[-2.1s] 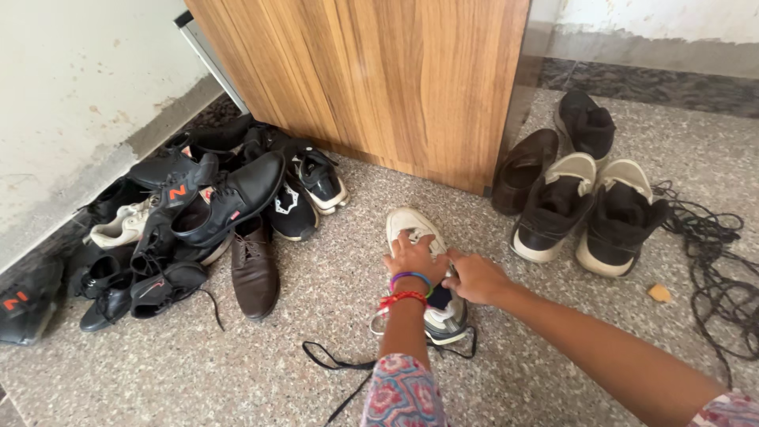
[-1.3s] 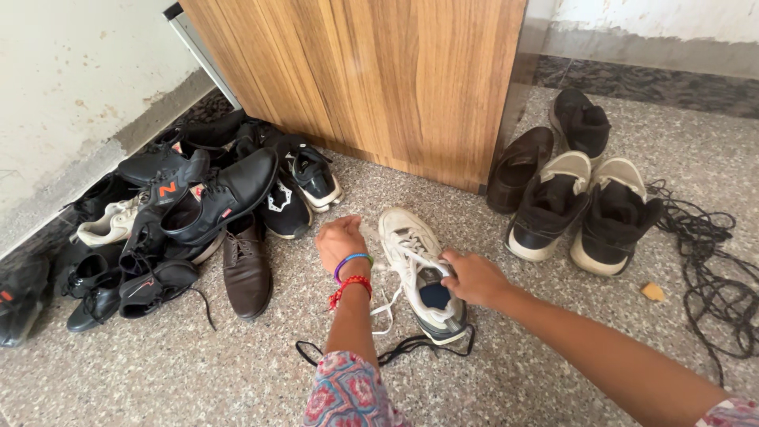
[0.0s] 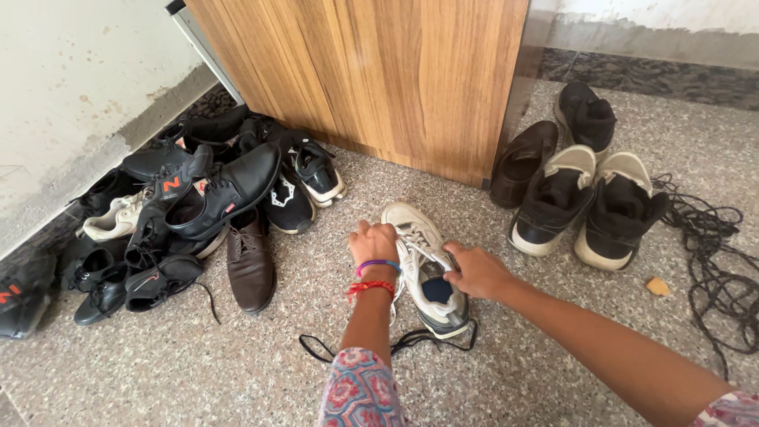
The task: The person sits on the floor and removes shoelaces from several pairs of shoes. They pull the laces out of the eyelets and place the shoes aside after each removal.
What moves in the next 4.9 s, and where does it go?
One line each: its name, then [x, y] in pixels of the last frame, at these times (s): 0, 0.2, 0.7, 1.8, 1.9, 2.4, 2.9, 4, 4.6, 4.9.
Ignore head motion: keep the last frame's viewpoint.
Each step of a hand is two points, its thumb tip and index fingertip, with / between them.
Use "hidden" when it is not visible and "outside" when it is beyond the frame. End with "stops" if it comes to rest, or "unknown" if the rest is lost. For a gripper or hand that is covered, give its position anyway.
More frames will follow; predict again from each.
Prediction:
white shoelace: [407, 248] [420, 249] [424, 248] [400, 282] [404, 267] [410, 248] [411, 243] stops
left hand: [391, 238]/[389, 238] [415, 235]/[417, 229] [428, 270]/[417, 253] [419, 257]/[413, 259] [409, 238]/[402, 239] [430, 267]/[390, 239] [423, 285]/[401, 249] [425, 279]/[400, 255] stops
right hand: [445, 277]/[445, 248] [444, 277]/[444, 246] [442, 271]/[441, 254] [444, 269]/[435, 251] [447, 275]/[426, 260] [431, 249]/[437, 255] [431, 276]/[420, 260] [441, 244]/[448, 242] [431, 266]/[427, 255] [440, 244]/[440, 244]

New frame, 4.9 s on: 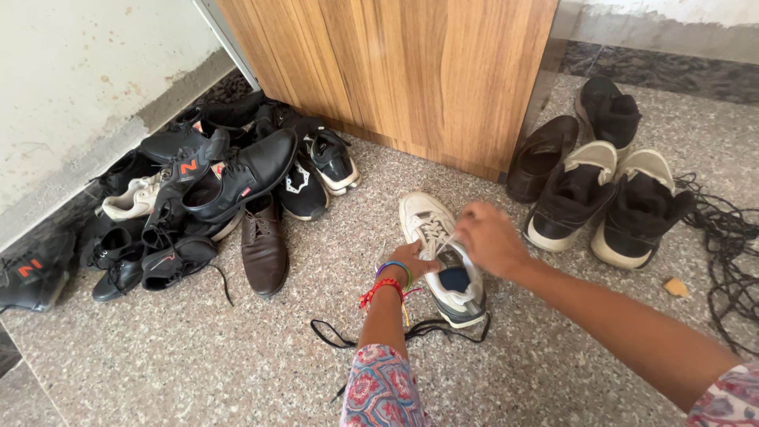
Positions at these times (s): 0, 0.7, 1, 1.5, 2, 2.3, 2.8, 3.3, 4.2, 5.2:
white shoelace: [436, 235] [441, 238] [441, 238] [439, 232] [426, 238] [418, 239] [426, 243] [390, 256] [429, 226] [426, 245]
left hand: [441, 270]/[416, 244] [435, 262]/[419, 242] [435, 262]/[435, 260] [428, 248]/[436, 239] [406, 230]/[397, 234] [404, 227]/[391, 233] [446, 262]/[438, 238] [430, 237]/[428, 239] [449, 238]/[438, 227] [365, 221]/[358, 222]
right hand: [461, 236]/[461, 237] [446, 270]/[467, 246] [474, 264]/[468, 253] [449, 276]/[460, 259] [460, 271]/[464, 262] [464, 270]/[469, 256] [463, 271]/[467, 256] [460, 256]/[460, 243] [468, 257]/[473, 242] [471, 260]/[477, 246]

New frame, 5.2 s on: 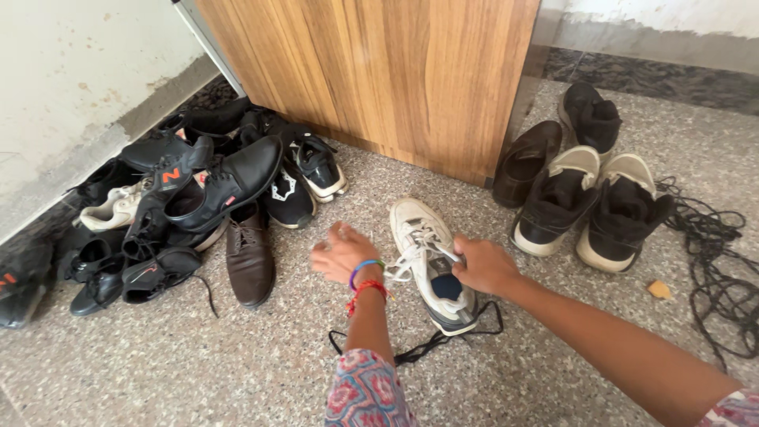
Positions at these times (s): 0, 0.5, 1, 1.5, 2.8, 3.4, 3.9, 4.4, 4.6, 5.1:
white sneaker with navy insole: [433, 267] [437, 272] [439, 270] [436, 266] [445, 277] [441, 277] [440, 276] [438, 275] [437, 275] [445, 274]
white shoelace: [410, 251] [381, 271] [386, 270] [384, 266] [450, 256] [422, 254] [381, 245] [378, 244] [375, 242] [469, 272]
left hand: [349, 229]/[342, 230] [458, 254]/[440, 246] [436, 254]/[432, 251] [441, 265]/[447, 256] [425, 264]/[414, 249] [420, 253]/[408, 258] [415, 251]/[408, 260] [413, 251]/[404, 261] stops
right hand: [455, 267]/[460, 252] [457, 263]/[457, 247] [460, 263]/[453, 250] [458, 258]/[452, 255] [468, 237]/[476, 241] [435, 262]/[442, 258] [428, 260]/[435, 259] [426, 252]/[427, 248] [425, 264]/[430, 255] [525, 298]/[534, 289]

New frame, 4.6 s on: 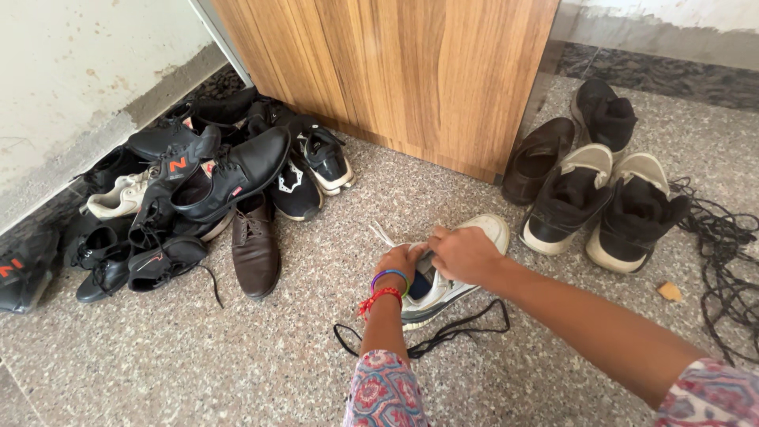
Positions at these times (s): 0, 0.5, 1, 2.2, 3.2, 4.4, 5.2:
white sneaker with navy insole: [448, 272] [456, 271] [448, 273] [448, 254] [461, 257] [472, 274] [472, 273]
white shoelace: [387, 237] [482, 269] [389, 242] [519, 318] [519, 318] [476, 251] [477, 245]
left hand: [423, 246]/[415, 253] [426, 244]/[414, 251] [420, 246]/[413, 252] [423, 235]/[412, 237] [442, 249]/[434, 229] [462, 257]/[461, 248] [460, 252]/[455, 248]
right hand: [437, 261]/[442, 252] [539, 297]/[548, 289] [421, 260]/[430, 262] [439, 262]/[435, 263] [476, 258]/[478, 237] [487, 267]/[483, 248] [489, 266]/[484, 246]

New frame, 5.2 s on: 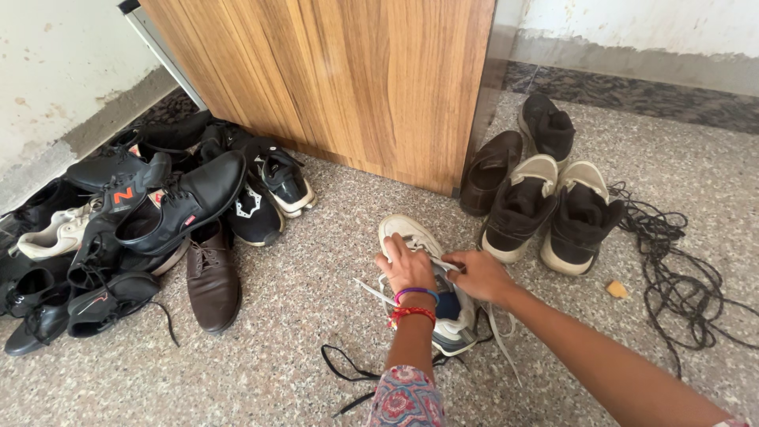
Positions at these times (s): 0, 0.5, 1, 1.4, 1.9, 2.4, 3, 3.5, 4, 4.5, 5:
white shoelace: [434, 259] [432, 254] [446, 318] [445, 297] [440, 299] [447, 295] [449, 300] [452, 302] [455, 309] [453, 305] [461, 315]
left hand: [421, 266]/[417, 262] [428, 256]/[416, 257] [432, 242]/[422, 259] [419, 257]/[408, 241] [432, 310]/[417, 256] [431, 299]/[421, 256] [434, 300]/[424, 252] stops
right hand: [449, 277]/[444, 257] [447, 267]/[447, 254] [462, 254]/[462, 244] [439, 257]/[461, 267] [437, 271]/[442, 273] [455, 308]/[463, 312] [434, 268]/[446, 267] [473, 323]/[484, 329] [436, 269]/[452, 269] [466, 318]/[471, 322] [442, 267]/[451, 267]

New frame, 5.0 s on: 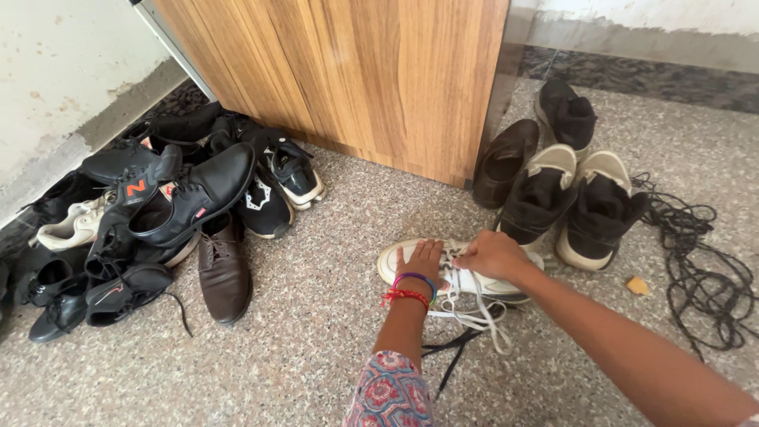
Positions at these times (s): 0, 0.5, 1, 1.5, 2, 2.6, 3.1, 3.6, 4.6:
white sneaker with navy insole: [458, 269] [457, 266] [461, 267] [462, 278] [447, 283] [446, 276] [445, 279] [451, 279] [445, 289]
white shoelace: [472, 308] [475, 311] [476, 304] [451, 302] [428, 294] [437, 250] [409, 253] [397, 236] [391, 221]
left hand: [447, 287]/[439, 240] [448, 283]/[443, 241] [450, 281]/[443, 237] [417, 258]/[414, 222] [448, 265]/[408, 261] [439, 298]/[423, 268] [407, 242]/[393, 244] [435, 254]/[429, 249] [436, 255]/[423, 249]
right hand: [454, 259]/[464, 259] [483, 291]/[489, 297] [487, 282]/[488, 284] [470, 293]/[474, 296] [464, 269]/[462, 253] [455, 274]/[455, 249] [436, 225]/[433, 214] [454, 265]/[452, 255] [439, 271]/[444, 267]

